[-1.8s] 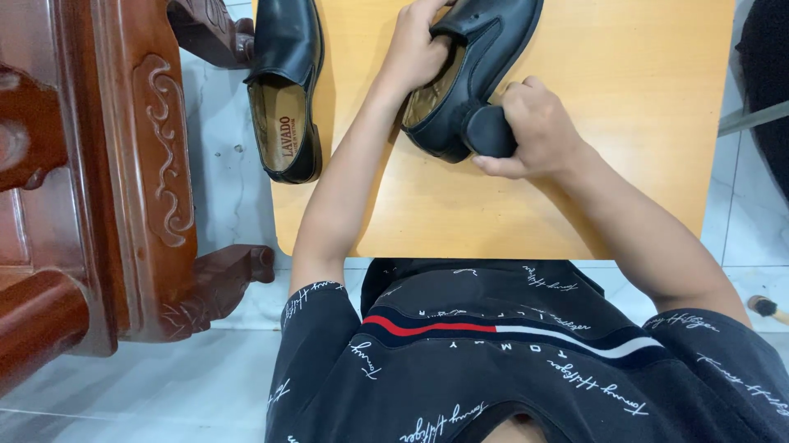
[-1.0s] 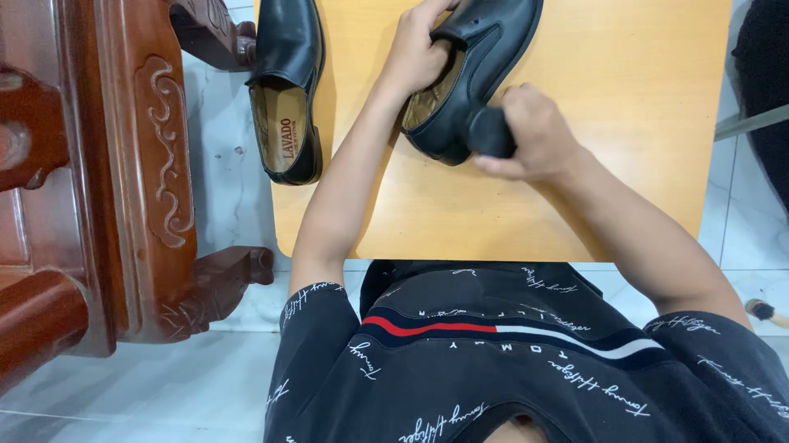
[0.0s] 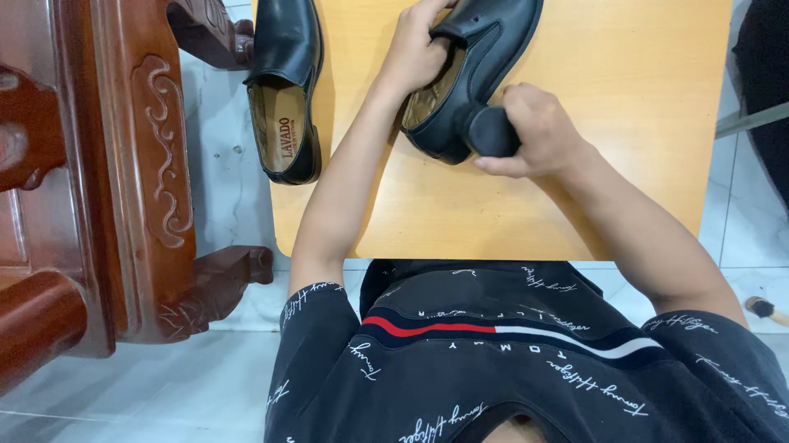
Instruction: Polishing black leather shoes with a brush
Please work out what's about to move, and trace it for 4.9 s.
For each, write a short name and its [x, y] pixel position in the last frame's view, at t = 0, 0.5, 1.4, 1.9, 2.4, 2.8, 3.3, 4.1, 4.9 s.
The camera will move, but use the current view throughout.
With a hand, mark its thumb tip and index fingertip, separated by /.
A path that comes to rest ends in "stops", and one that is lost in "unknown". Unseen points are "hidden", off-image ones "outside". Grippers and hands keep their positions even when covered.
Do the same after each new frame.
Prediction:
black oval shoe brush: [489, 130] [500, 110] [495, 124] [497, 113] [507, 103] [498, 113] [489, 125] [517, 86] [522, 79]
right hand: [473, 154]/[499, 114] [482, 134]/[502, 96] [486, 147]/[507, 112] [487, 136]/[505, 98] [495, 127]/[510, 90] [486, 136]/[506, 97] [478, 147]/[500, 111] [503, 112]/[526, 79] [509, 101]/[535, 75]

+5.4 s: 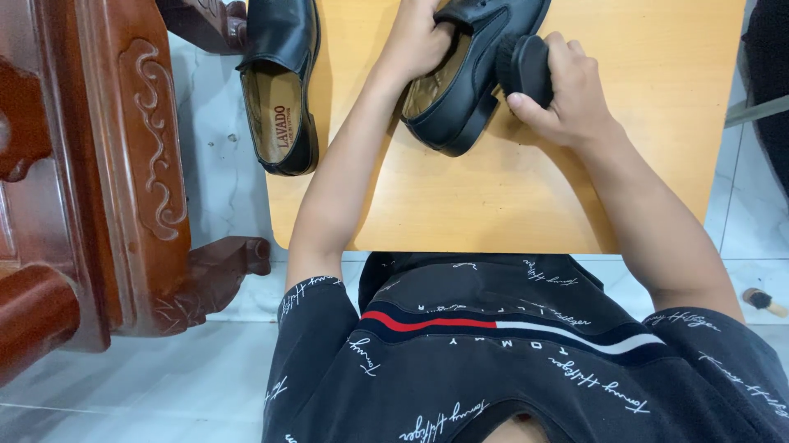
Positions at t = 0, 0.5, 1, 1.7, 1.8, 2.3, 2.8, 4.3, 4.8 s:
black leather loafer: [477, 60] [477, 60] [476, 61] [476, 63] [476, 63] [473, 60] [478, 60] [492, 69] [484, 78]
black oval shoe brush: [525, 69] [526, 69] [526, 69] [524, 75] [508, 107] [497, 103] [530, 60] [557, 59] [549, 62]
left hand: [446, 22]/outside [447, 24]/outside [445, 24]/[459, 5] [446, 22]/[453, 11] [442, 24]/[456, 10] [444, 20]/outside [440, 24]/outside [474, 52]/outside [489, 54]/outside
right hand: [513, 95]/[535, 62] [512, 95]/[534, 60] [512, 95]/[533, 59] [510, 99]/[537, 68] [492, 134]/[522, 98] [478, 128]/[504, 83] [512, 82]/[536, 47] [554, 77]/[551, 28] [547, 78]/[545, 32]

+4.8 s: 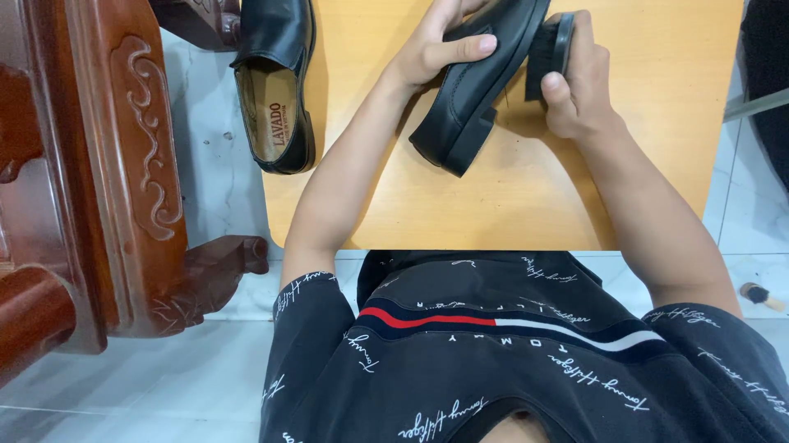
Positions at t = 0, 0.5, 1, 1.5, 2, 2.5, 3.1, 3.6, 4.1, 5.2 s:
black leather loafer: [483, 74] [479, 99] [463, 117] stops
black oval shoe brush: [550, 58] [548, 61] [552, 56] [560, 30] [561, 28] [562, 33] [553, 50] [554, 40] [556, 37] [559, 29]
left hand: [488, 50]/outside [498, 69]/[527, 7] [478, 90]/[520, 68] [480, 88]/[504, 82] [482, 85]/[507, 80] [481, 90]/[511, 79] [480, 89]/[514, 76] [481, 86]/[510, 76] stops
right hand: [547, 74]/[545, 28] [534, 101]/outside [536, 81]/outside [554, 41]/outside [557, 35]/outside [560, 40]/outside [552, 67]/[556, 10] [557, 48]/outside [557, 42]/outside [566, 39]/outside

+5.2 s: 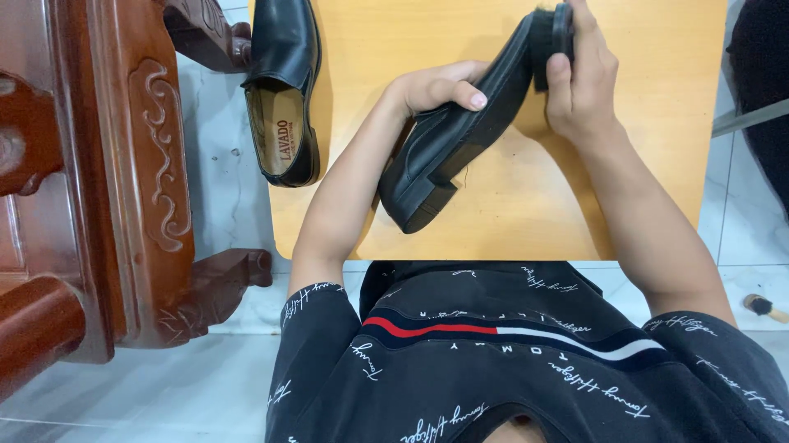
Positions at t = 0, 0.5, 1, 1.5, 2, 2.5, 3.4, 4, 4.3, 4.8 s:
black oval shoe brush: [552, 46] [553, 50] [545, 64] [554, 48] [554, 48] [555, 50] [556, 53] stops
right hand: [559, 55]/outside [563, 56]/outside [547, 86]/[558, 12] [555, 53]/[563, 8] [554, 53]/[560, 7] [557, 48]/[560, 3] [559, 46]/[558, 19] [559, 46]/[559, 31] [560, 45]/[557, 40] [561, 47]/[558, 37]

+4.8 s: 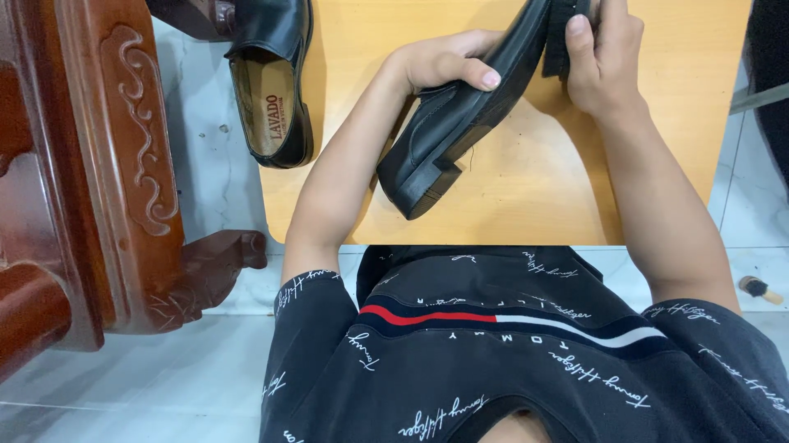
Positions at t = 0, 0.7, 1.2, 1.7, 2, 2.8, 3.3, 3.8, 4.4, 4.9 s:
black leather loafer: [466, 111] [466, 110] [465, 108] [463, 107] [462, 106] [474, 90] stops
black oval shoe brush: [566, 31] [566, 32] [568, 25] [560, 29] [564, 20] [540, 36] [523, 61] [528, 57] [539, 39] [543, 31]
left hand: [492, 82]/[518, 68] [492, 82]/[518, 66] [485, 75]/[516, 62] [479, 79]/[516, 64] [480, 77]/[509, 67] [484, 53]/outside [459, 34]/[501, 2] [466, 38]/[499, 10] [469, 41]/[500, 17] [468, 41]/[503, 9]
right hand: [574, 20]/[570, 9] [574, 19]/[570, 11] [571, 8]/outside [553, 43]/outside [566, 23]/outside [535, 50]/outside [514, 82]/[530, 19] [517, 79]/[526, 22] [532, 50]/outside [538, 41]/outside

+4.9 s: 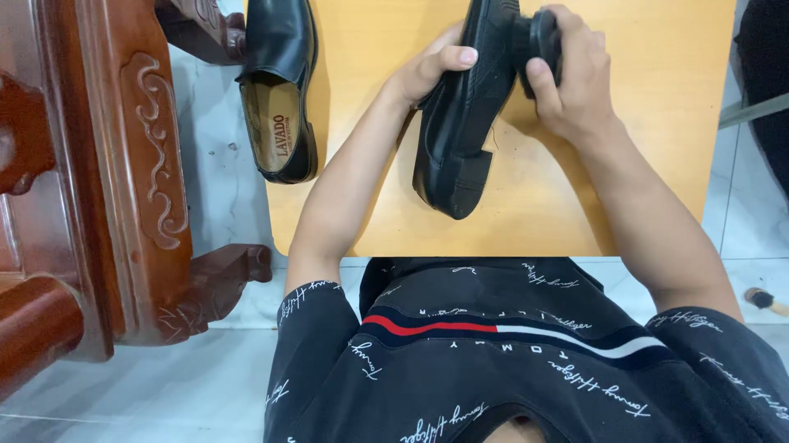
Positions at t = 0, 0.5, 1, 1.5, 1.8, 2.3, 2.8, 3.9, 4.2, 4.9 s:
black leather loafer: [469, 103] [466, 103] [463, 101] [464, 101] [462, 102] [464, 100] [464, 101] [463, 99] [461, 102] [457, 74]
black oval shoe brush: [536, 50] [506, 103] [502, 102] [528, 48] [507, 86] [531, 53] [525, 65] [528, 56] [498, 98] [481, 110]
left hand: [465, 60]/[498, 29] [461, 63]/[496, 33] [462, 59]/[495, 33] [466, 62]/[498, 32] [463, 60]/[498, 32] [469, 65]/[500, 37] [470, 66]/[502, 27] [470, 60]/[500, 29] [466, 62]/[499, 34] [437, 37]/[473, 14]
right hand: [532, 60]/[546, 10] [500, 135]/[496, 70] [491, 127]/[499, 62] [521, 61]/outside [497, 115]/[506, 42] [528, 59]/[544, 5] [518, 86]/[521, 24] [523, 67]/[537, 14] [488, 118]/[502, 64] [477, 134]/[481, 75]

